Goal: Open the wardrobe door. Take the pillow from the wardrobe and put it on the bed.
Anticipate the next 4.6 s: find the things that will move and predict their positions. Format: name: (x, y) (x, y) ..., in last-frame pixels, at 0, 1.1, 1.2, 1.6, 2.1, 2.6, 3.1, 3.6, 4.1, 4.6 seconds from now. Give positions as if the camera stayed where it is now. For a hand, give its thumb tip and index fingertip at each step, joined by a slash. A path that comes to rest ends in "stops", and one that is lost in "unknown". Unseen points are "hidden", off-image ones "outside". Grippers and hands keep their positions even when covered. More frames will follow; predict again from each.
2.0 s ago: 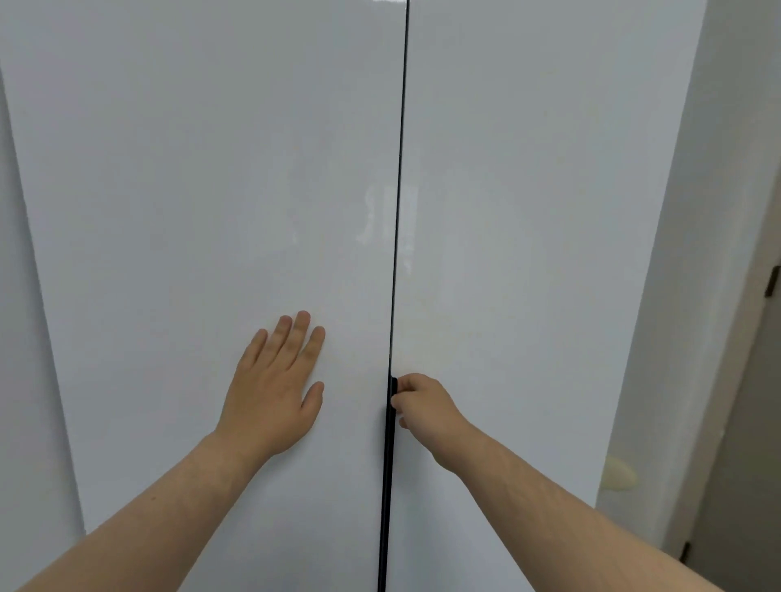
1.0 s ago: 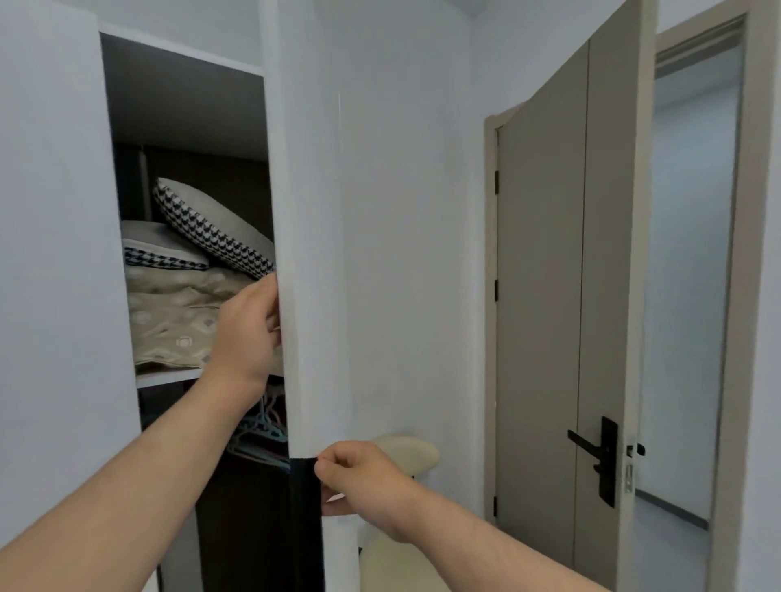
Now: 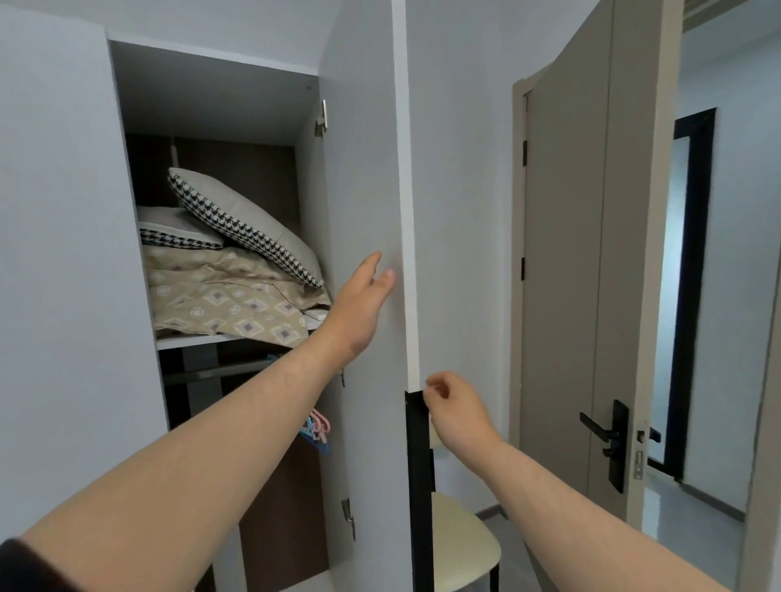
white wardrobe door with black handle: (372, 342) (413, 226) stops
plain white wardrobe door: (71, 330) (71, 330) (3, 315) (1, 289) outside outside outside outside outside outside
left hand: (387, 267)/(375, 249) (154, 304)/(148, 269) (160, 301)/(148, 257) (141, 303)/(121, 248) (58, 321)/(0, 244) outside outside outside outside (167, 224)/(163, 204)
right hand: (432, 390)/(422, 390) (192, 355)/(191, 333) (200, 346)/(199, 320) (204, 357)/(212, 331) (196, 337)/(210, 325) outside outside outside outside (244, 233)/(240, 226)

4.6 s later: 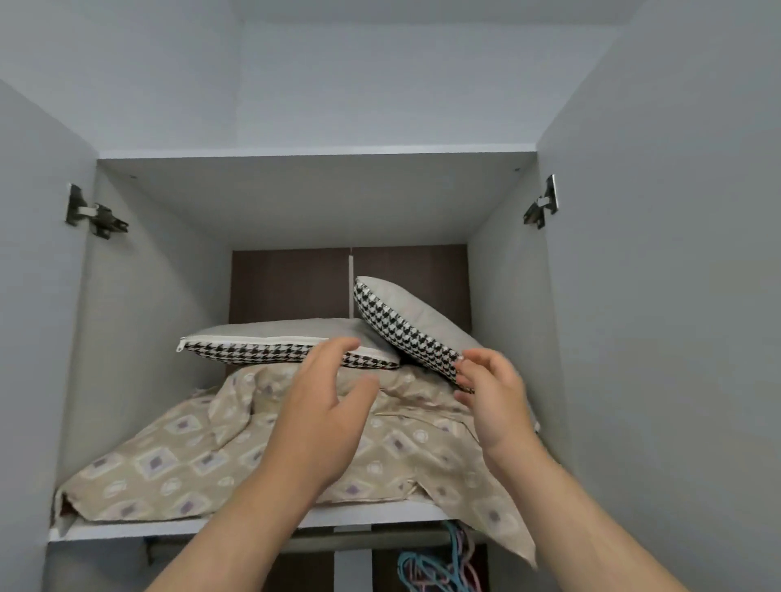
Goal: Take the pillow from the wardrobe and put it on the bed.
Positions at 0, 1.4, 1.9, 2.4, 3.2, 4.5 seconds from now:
grey and houndstooth pillow: (421, 332) (420, 362) (384, 327) (326, 355) (184, 578) hidden
left hand: (377, 365)/(374, 334) (397, 323)/(364, 318) (347, 289)/(312, 287) (244, 329)/(203, 340) outside unknown
right hand: (461, 365)/(457, 354) (467, 361)/(490, 379) (446, 329)/(479, 339) (404, 357)/(460, 349) unknown

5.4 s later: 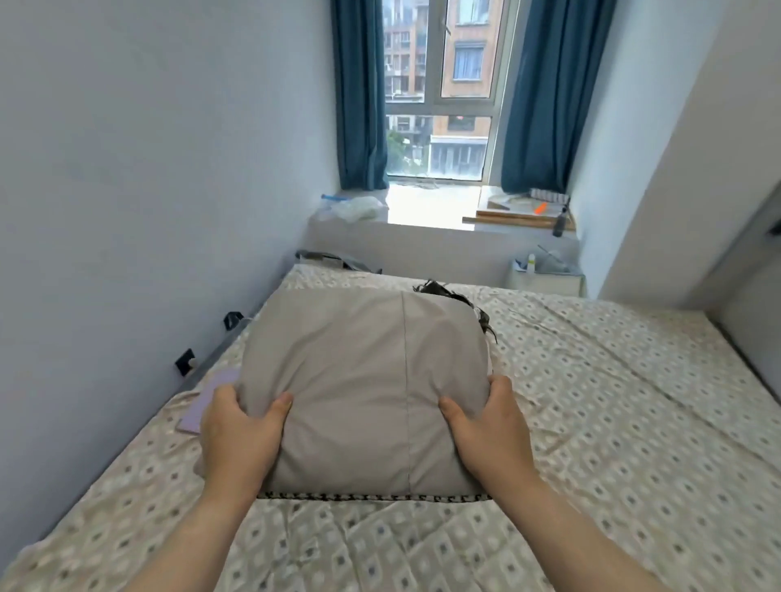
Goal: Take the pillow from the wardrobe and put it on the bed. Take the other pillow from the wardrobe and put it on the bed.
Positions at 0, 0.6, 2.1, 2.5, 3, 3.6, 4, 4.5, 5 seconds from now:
grey and houndstooth pillow: (366, 393) (407, 525) (551, 505) stops
left hand: (285, 390)/(250, 398) (360, 519)/(342, 522) (731, 351)/(743, 314) unknown
right hand: (441, 395)/(474, 380) (446, 547)/(470, 547) outside unknown

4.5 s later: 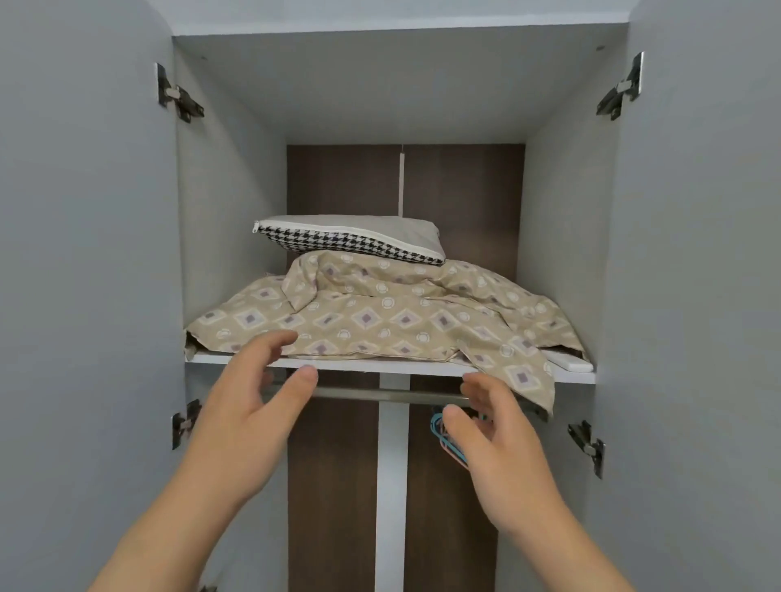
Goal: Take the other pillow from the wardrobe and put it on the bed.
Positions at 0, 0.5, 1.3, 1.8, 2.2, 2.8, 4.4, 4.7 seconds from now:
grey and houndstooth pillow: (354, 238) (354, 238) (360, 238) (359, 254) (356, 232) (400, 293) hidden hidden
left hand: (307, 371)/(305, 329) (340, 256)/(334, 240) (326, 216)/(310, 226) (330, 248)/(307, 253) (316, 215)/(302, 225) (333, 258)/(327, 272) unknown
right hand: (446, 405)/(457, 368) (413, 272)/(425, 253) (398, 220)/(405, 229) (390, 241)/(413, 244) (390, 213)/(409, 212) (456, 273)/(498, 255) unknown

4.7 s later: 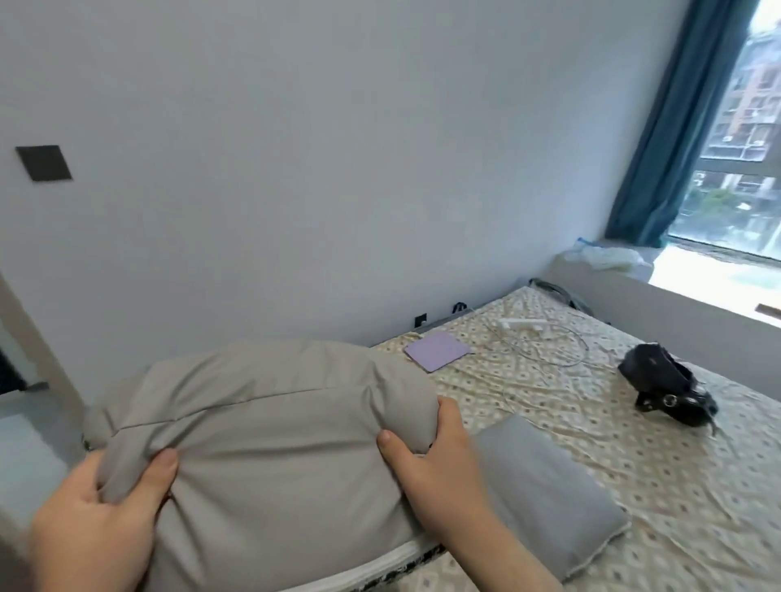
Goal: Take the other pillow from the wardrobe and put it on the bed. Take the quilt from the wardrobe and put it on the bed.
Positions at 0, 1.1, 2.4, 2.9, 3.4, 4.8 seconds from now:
grey and houndstooth pillow: (275, 464) (530, 439) (521, 363) hidden hidden hidden
left hand: (170, 450)/(153, 436) (498, 414)/(491, 414) (576, 318)/(598, 315) (676, 410)/outside unknown
right hand: (380, 433)/(412, 405) (561, 476)/(589, 491) (662, 395)/(707, 404) unknown

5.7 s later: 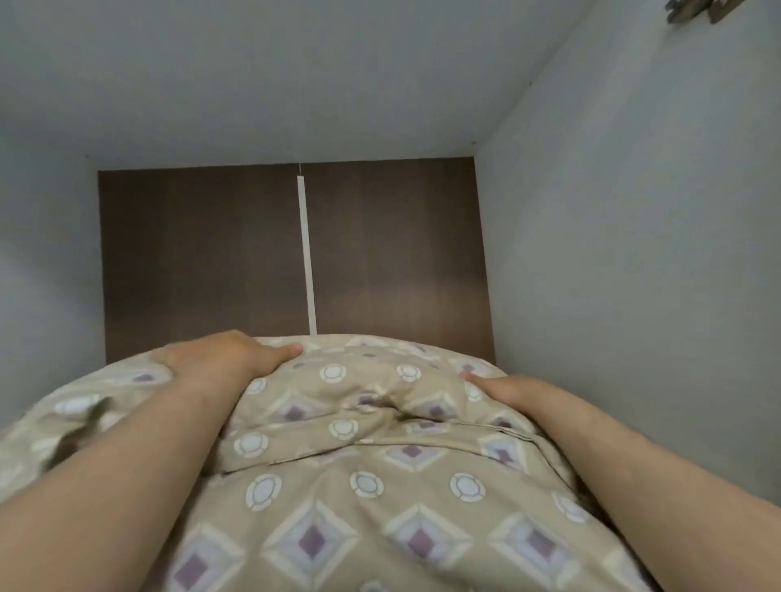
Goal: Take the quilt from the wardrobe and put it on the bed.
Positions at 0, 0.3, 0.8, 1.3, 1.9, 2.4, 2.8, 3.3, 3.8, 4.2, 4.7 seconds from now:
beige diamond-patterned quilt: (360, 403) (365, 407) (346, 340) (211, 353) hidden hidden hidden hidden hidden hidden hidden
left hand: (313, 344)/(243, 359) (284, 374)/(241, 381) (182, 267)/(167, 302) outside unknown
right hand: (456, 370)/(488, 391) (449, 388)/(483, 406) (474, 284)/(510, 281) (483, 192)/(592, 195) unknown

